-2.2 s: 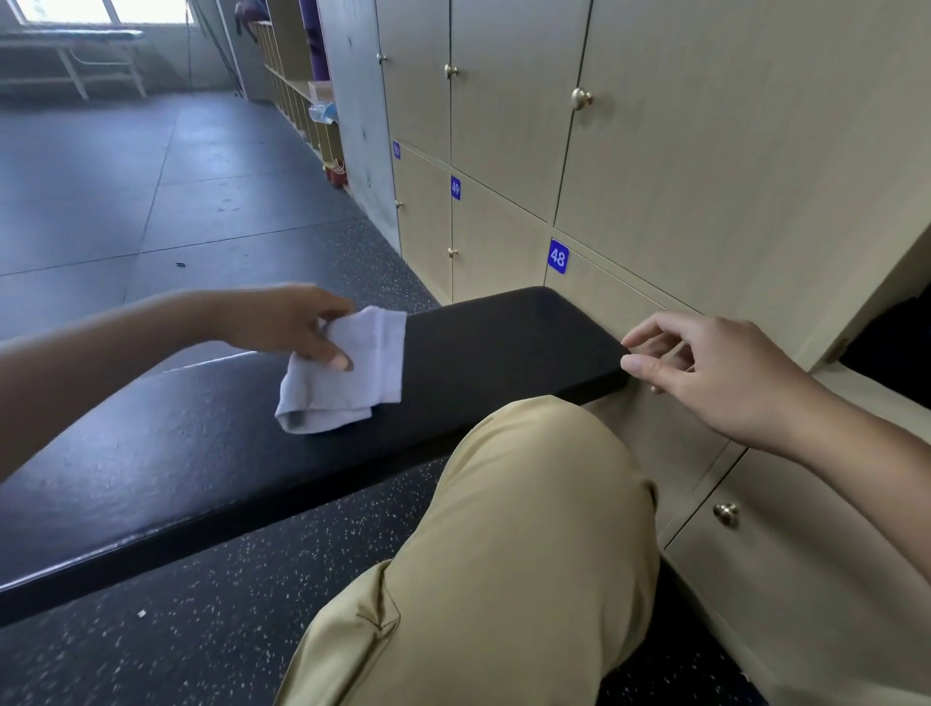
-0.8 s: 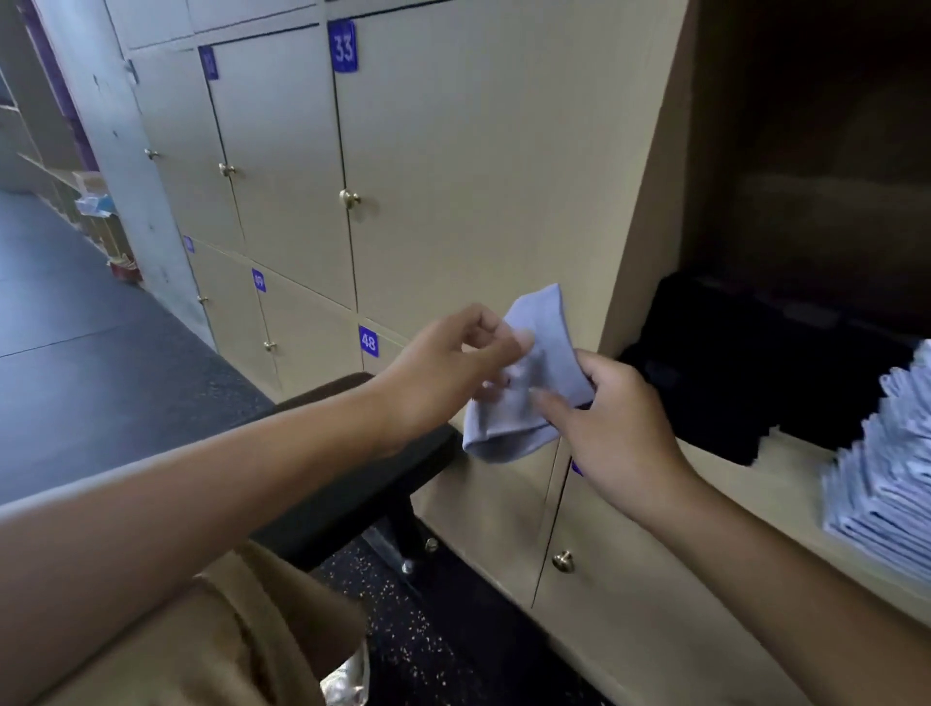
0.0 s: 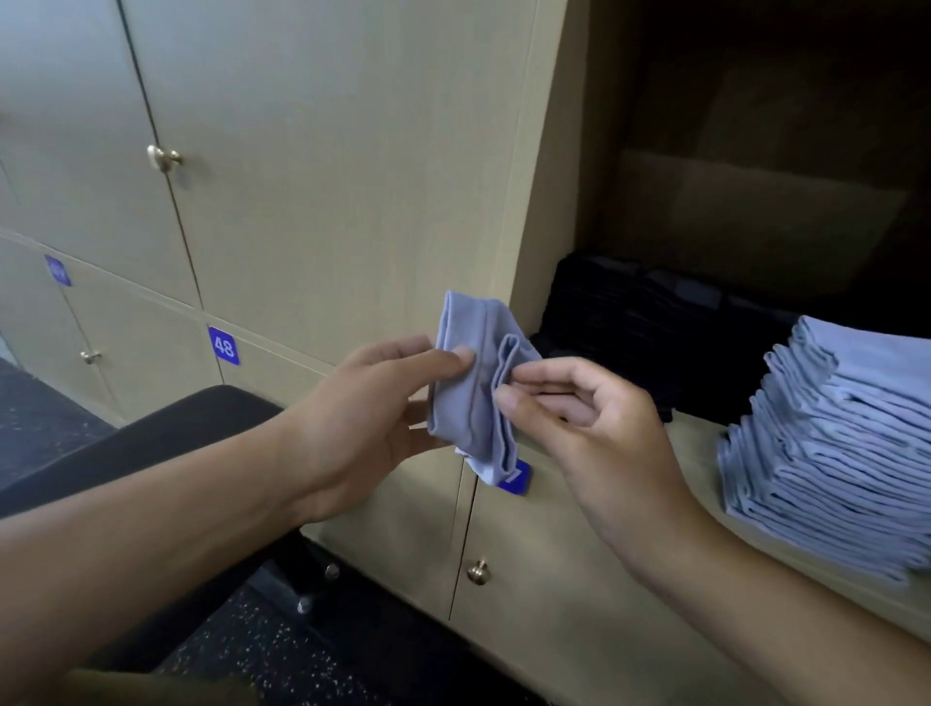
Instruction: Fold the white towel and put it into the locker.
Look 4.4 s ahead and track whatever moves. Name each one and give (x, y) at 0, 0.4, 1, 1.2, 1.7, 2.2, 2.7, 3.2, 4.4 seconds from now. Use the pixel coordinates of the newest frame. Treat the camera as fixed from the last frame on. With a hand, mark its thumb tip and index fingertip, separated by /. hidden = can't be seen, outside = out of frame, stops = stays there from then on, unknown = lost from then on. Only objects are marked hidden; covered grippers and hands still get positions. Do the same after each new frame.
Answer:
white towel: (483, 386) (492, 411) (499, 458) (509, 472) (541, 478) (564, 399) (586, 370) (681, 345) outside
left hand: (459, 364)/(486, 368) (459, 371)/(483, 383) (445, 413)/(425, 403) (489, 421)/(463, 414) (518, 389)/(544, 422) (504, 371)/(462, 355) (524, 398)/(547, 339) (621, 379)/(624, 270) (917, 353)/(871, 307)
right hand: (504, 393)/(512, 377) (530, 414)/(530, 390) (554, 416)/(550, 388) (543, 436)/(532, 409) (519, 404)/(542, 394) (611, 397)/(627, 348) (652, 385)/(628, 349) (724, 356)/(713, 287) outside

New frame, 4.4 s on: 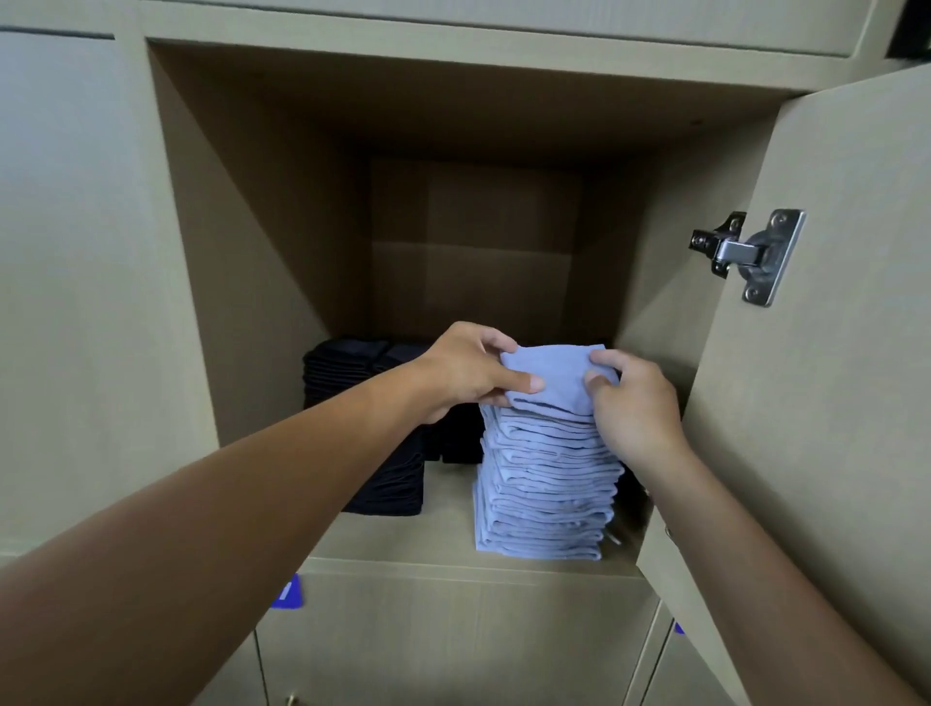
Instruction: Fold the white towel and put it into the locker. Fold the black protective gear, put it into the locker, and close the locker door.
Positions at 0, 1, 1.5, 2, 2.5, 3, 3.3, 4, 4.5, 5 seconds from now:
white towel: (554, 377) (538, 387) (537, 395) stops
black protective band: hidden hidden hidden hidden hidden hidden hidden hidden outside (102, 586)
left hand: (541, 387)/(522, 354) (477, 367)/(467, 369) (333, 480)/(332, 495) (101, 588)/(103, 600) outside unknown
right hand: (595, 371)/(592, 352) (557, 365)/(554, 358) (414, 408)/(409, 379) (223, 543)/(216, 531) outside outside outside outside outside (128, 564)/(140, 546)

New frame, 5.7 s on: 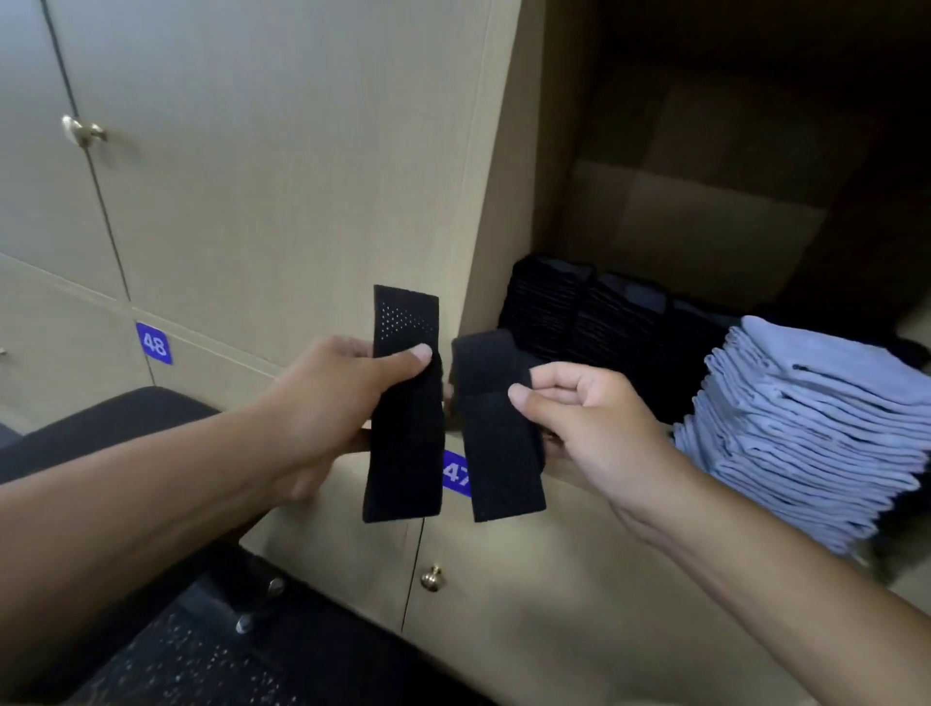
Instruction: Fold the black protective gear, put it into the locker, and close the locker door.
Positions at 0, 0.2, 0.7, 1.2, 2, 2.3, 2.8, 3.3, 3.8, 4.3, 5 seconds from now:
black protective band: (498, 425) (499, 413) (476, 394) (466, 400) (519, 380) (558, 342) (537, 351) (533, 363) (533, 363) hidden hidden
black protective band: (406, 405) (381, 412) (384, 428) (387, 422) (373, 409) (370, 416) (372, 423) (378, 442) (412, 467) (464, 467) (505, 424)
left hand: (428, 355)/(444, 385) (409, 356)/(434, 372) (474, 372)/(481, 396) (459, 409)/(475, 399) (438, 381)/(444, 375) (436, 405)/(441, 405) (436, 417)/(440, 424) (450, 422)/(451, 431) (479, 346)/(492, 437) (495, 395)/(512, 425) (487, 410)/(485, 407)
right hand: (508, 388)/(506, 388) (516, 380)/(507, 391) (476, 400)/(462, 394) (446, 457)/(476, 386) (537, 425)/(552, 383) (587, 375)/(594, 340) (552, 389)/(555, 357) (560, 346)/(568, 331) (550, 341)/(548, 369) (519, 394)/(520, 353) (473, 451)/(514, 416)

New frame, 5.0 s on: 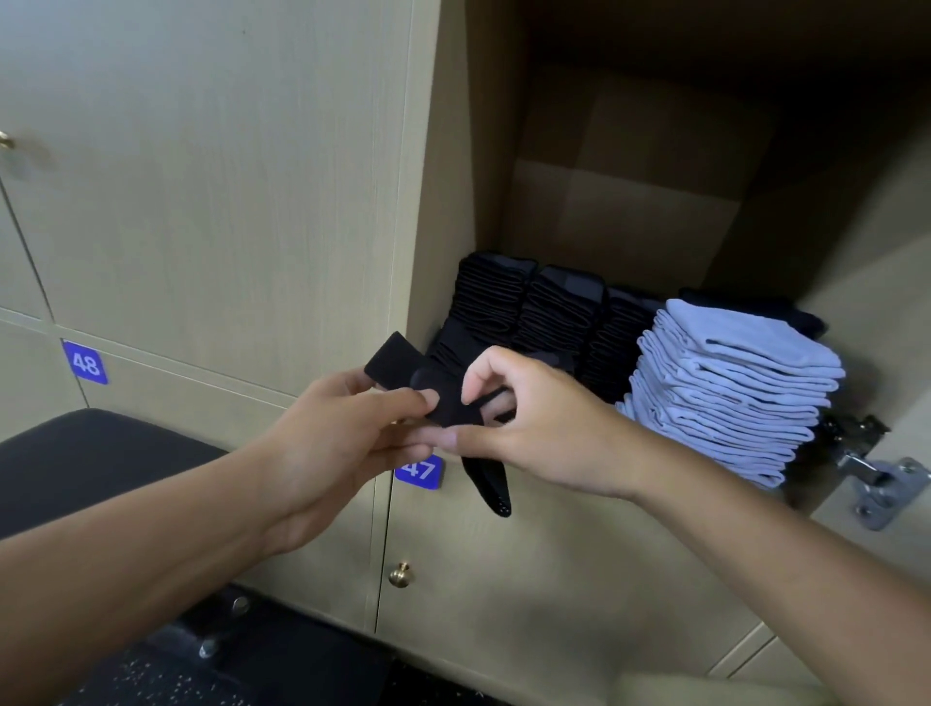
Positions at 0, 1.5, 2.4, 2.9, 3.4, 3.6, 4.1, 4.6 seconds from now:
black protective band: (451, 410) (483, 342) (520, 354) (524, 363) (518, 363) (519, 364) (520, 373) (523, 381)
left hand: (435, 400)/(433, 397) (411, 429)/(404, 421) (491, 361)/(491, 336) (463, 393)/(476, 351) (446, 403)/(481, 362) (446, 407)/(480, 362) (482, 403)/(494, 360) (478, 439)/(505, 362)
right hand: (423, 439)/(461, 403) (495, 379)/(494, 342) (537, 381)/(532, 350) (528, 416)/(524, 372) (532, 432)/(520, 374) (533, 434)/(522, 376) (532, 432)/(525, 372) (515, 439)/(527, 345)

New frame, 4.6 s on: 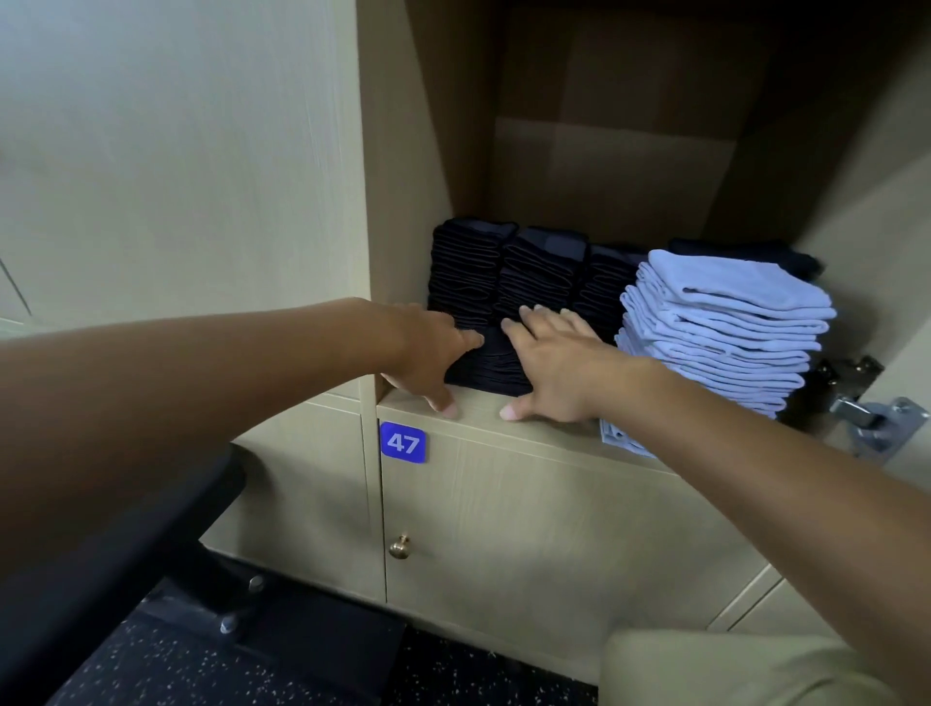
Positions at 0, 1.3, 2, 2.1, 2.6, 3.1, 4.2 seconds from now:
left hand: (459, 410)/(485, 331) (453, 459)/(477, 323) (457, 454)/(487, 324) (458, 456)/(489, 327) (462, 441)/(487, 305) (431, 401)/(419, 376) outside
right hand: (497, 408)/(506, 311) (472, 476)/(524, 339) (473, 472)/(520, 341) (473, 472)/(520, 341) (464, 420)/(532, 310) (537, 386)/(546, 359) unknown

